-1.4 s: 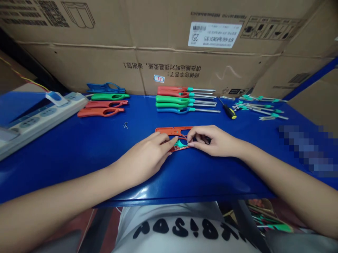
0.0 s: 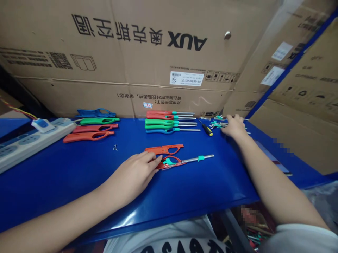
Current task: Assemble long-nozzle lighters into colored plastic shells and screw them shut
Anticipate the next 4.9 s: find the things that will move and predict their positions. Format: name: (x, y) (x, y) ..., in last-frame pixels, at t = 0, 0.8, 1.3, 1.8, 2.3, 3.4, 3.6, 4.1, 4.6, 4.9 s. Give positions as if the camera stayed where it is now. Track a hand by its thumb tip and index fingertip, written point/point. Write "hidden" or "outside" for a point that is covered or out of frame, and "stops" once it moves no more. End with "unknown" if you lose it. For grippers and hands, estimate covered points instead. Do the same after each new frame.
small clear gas cartridge: hidden hidden (200, 125) (171, 160) (162, 156) (164, 157) (165, 158) (166, 158) (166, 158) (164, 155)
left hand: (157, 167)/(163, 161) (157, 167)/(163, 164) (161, 166)/(171, 151) (168, 168)/(176, 154) (161, 151)/(162, 159) (166, 154)/(165, 159) (167, 155)/(165, 161) (168, 157)/(167, 163) (168, 157)/(167, 163) (166, 151)/(164, 159)
right hand: (223, 128)/(224, 120) (225, 125)/(223, 123) (195, 128)/(194, 128) (172, 166)/(169, 160) (175, 172)/(171, 168) (173, 159)/(174, 161) (173, 159)/(172, 160) (174, 161)/(172, 155) (173, 163)/(172, 156) (175, 161)/(175, 155)

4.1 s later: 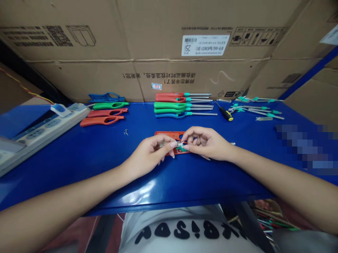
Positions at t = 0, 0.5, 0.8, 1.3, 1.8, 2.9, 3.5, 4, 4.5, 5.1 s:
left hand: (178, 143)/(177, 149) (179, 143)/(177, 149) (175, 137)/(174, 145) (177, 141)/(177, 147) (177, 143)/(177, 147) (177, 142)/(178, 150) (178, 142)/(179, 150) (181, 150)/(182, 150) stops
right hand: (185, 148)/(182, 141) (183, 150)/(183, 142) (186, 148)/(186, 141) (185, 145)/(184, 145) stops

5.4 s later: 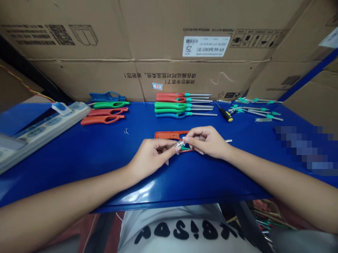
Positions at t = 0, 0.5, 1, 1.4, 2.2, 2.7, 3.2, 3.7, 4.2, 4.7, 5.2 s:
small clear gas cartridge: (177, 145) (177, 145) (172, 152) stops
left hand: (180, 149)/(181, 148) (177, 148)/(180, 146) (174, 153)/(173, 153) (174, 153)/(177, 154) (175, 153)/(178, 153) (173, 153)/(176, 152) (173, 153)/(176, 153) (173, 153)/(176, 153) (173, 153)/(174, 155) (174, 153)/(175, 155) (177, 160)/(178, 150)
right hand: (182, 140)/(186, 144) (183, 138)/(186, 145) (185, 129)/(186, 139) (184, 134)/(185, 139) (201, 150)/(203, 148) (202, 149)/(205, 148) (196, 148)/(194, 143) (188, 157)/(179, 155) (188, 156)/(179, 155) (188, 158)/(178, 155) (197, 153)/(194, 149)

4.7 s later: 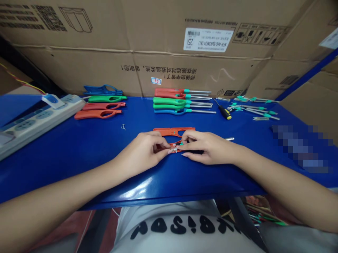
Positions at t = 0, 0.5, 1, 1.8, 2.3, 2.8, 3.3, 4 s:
orange shell cover half: (173, 131) (173, 131) (173, 131) (173, 131) (176, 130) (177, 132) (177, 143) (177, 144)
left hand: (172, 150)/(173, 152) (176, 157)/(176, 146) (174, 155)/(184, 150) (174, 153)/(186, 149) (172, 152)/(186, 149) (168, 141)/(177, 129) (173, 151)/(177, 141) (169, 151)/(174, 143)
right hand: (186, 155)/(177, 152) (195, 150)/(192, 146) (193, 148)/(193, 148) (193, 147)/(191, 148) (193, 136)/(190, 136) (192, 129)/(192, 128) (189, 148)/(182, 137) (190, 149)/(183, 139)

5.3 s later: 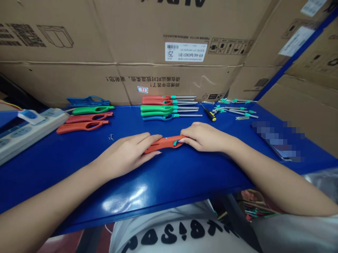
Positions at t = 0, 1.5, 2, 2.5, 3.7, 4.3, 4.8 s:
orange lighter body with long nozzle: (170, 144) (166, 141) (166, 148) (167, 147) (165, 146) (164, 152) (171, 150)
orange shell cover half: (167, 142) (163, 140) (164, 148) (165, 147) (162, 147) (160, 153) (165, 150)
left hand: (159, 153)/(161, 138) (158, 148)/(160, 144) (161, 156)/(159, 153) (160, 156)/(160, 150) (161, 153)/(164, 142) (157, 158)/(164, 148) (165, 159)/(167, 143)
right hand: (179, 142)/(184, 143) (178, 141)/(174, 137) (174, 147)/(173, 146) (177, 145)/(179, 142) (180, 145)/(179, 141) (176, 147)/(176, 144) (187, 144)/(188, 144)

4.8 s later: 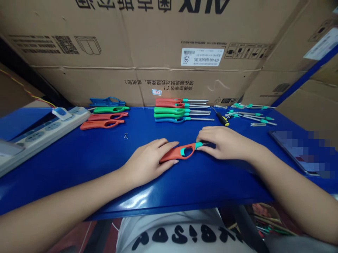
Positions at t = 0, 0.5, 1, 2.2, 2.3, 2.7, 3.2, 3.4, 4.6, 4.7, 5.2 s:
orange lighter body with long nozzle: (182, 152) (186, 149) (187, 151) (194, 156) stops
orange shell cover half: (177, 152) (179, 149) (179, 151) (187, 155) stops
black and yellow screwdriver: (221, 118) (223, 117) (238, 100) (174, 111) (185, 110) (192, 115) (192, 116) (194, 117) (198, 118) (198, 119) (195, 127)
tiny metal screw: hidden hidden hidden (146, 125) (156, 124) (163, 130) (163, 134) (165, 137) (168, 141) (169, 142) (175, 152)
left hand: (176, 160)/(178, 145) (169, 155)/(173, 148) (168, 157)/(174, 149) (177, 164)/(182, 149) (176, 155)/(179, 142) (163, 132)/(168, 133) (168, 136)/(167, 136) (170, 140)/(168, 139) (171, 144)/(171, 144) (171, 145)/(171, 145) (177, 157)/(177, 157)
right hand: (199, 147)/(199, 147) (216, 120)/(219, 117) (231, 101)/(230, 98) (184, 100)/(186, 105) (196, 98)/(197, 105) (202, 104)/(200, 109) (202, 105)/(201, 111) (204, 105)/(202, 111) (209, 104)/(207, 110) (210, 103)/(207, 110) (197, 118)/(200, 100)

